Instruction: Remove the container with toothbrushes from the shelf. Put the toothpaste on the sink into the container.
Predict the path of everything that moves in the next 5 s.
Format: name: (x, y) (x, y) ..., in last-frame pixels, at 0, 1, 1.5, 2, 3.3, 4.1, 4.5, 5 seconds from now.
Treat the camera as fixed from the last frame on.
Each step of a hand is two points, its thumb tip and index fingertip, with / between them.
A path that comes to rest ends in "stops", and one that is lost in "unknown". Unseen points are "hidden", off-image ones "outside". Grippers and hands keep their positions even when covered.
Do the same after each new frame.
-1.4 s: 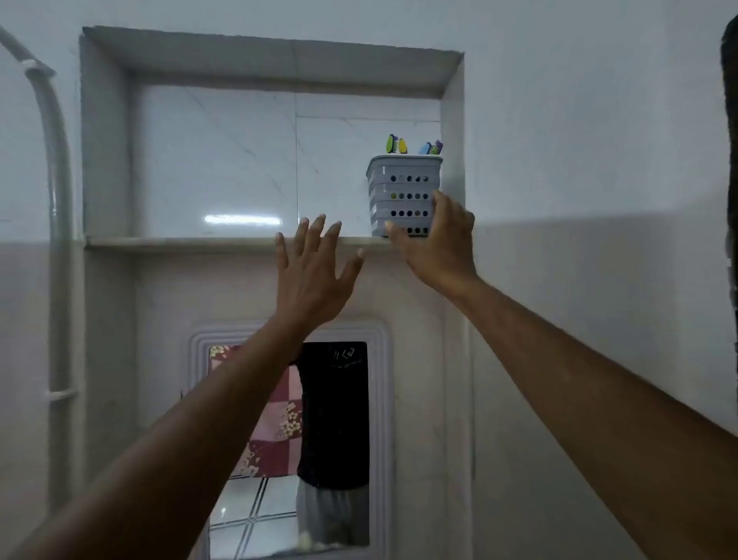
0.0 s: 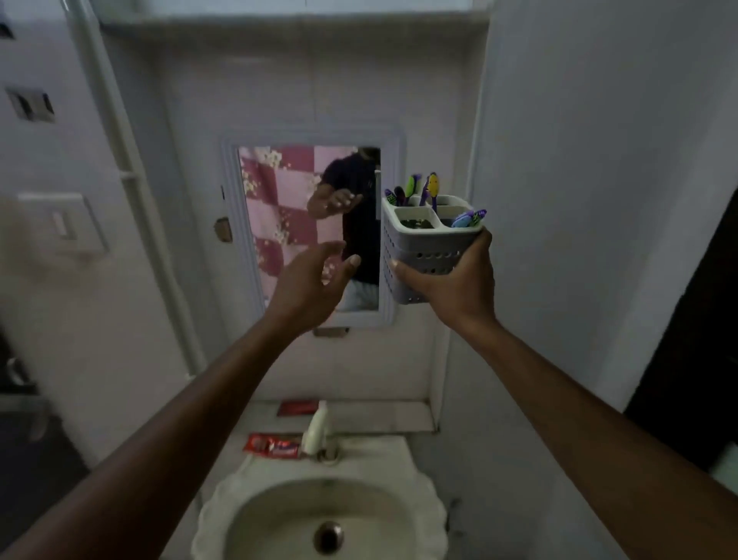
gray perforated toothbrush holder: (430, 249) (366, 430) (370, 436) stops
flattened red toothpaste tube: (273, 445) (277, 451) (304, 392) (376, 397) (385, 405) stops
red toothpaste tube with white cap: (297, 408) (297, 408) (297, 408) (297, 408) (305, 411) (361, 414) (366, 429) (364, 438)
left hand: (357, 258)/(346, 246) (272, 462)/(286, 438) (307, 399)/(302, 380) (367, 389)/(375, 384) (298, 419)/(292, 411) (359, 396)/(358, 402) (356, 419)/(360, 416) (352, 429)/(346, 435)
right hand: (391, 261)/(460, 222) (340, 448)/(386, 426) (340, 457)/(396, 440) (347, 455)/(401, 434) (349, 448)/(394, 425) (347, 448)/(396, 429) stops

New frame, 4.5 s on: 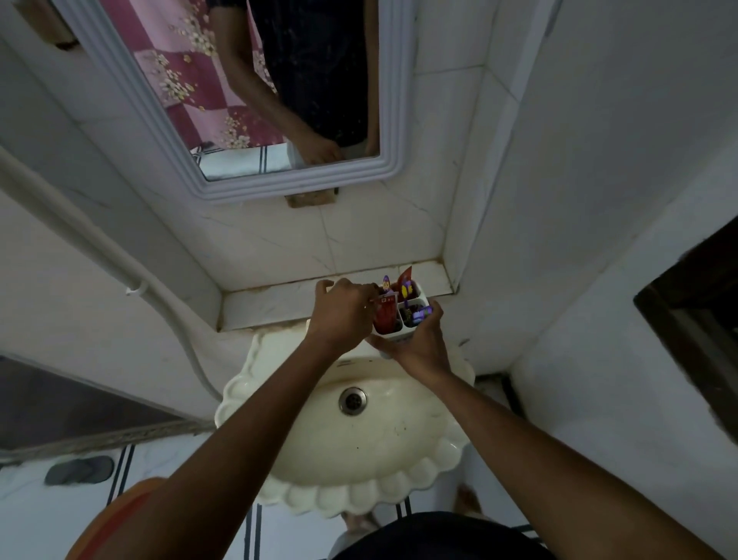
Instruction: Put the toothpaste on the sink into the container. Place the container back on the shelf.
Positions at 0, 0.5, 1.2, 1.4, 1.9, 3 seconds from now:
gray perforated toothbrush holder: (400, 314) (395, 313) (399, 302) (403, 277) outside hidden
flattened red toothpaste tube: (405, 281) (403, 280) (400, 259) (410, 224) outside hidden
red toothpaste tube with white cap: (386, 313) (385, 322) (390, 299) (395, 266) outside hidden
left hand: (371, 303)/(375, 297) (368, 313)/(360, 320) (342, 283)/(334, 267) (343, 266)/(331, 246) outside unknown
right hand: (366, 337)/(421, 299) (362, 336)/(417, 301) (370, 318)/(416, 285) (375, 283)/(429, 250) outside unknown

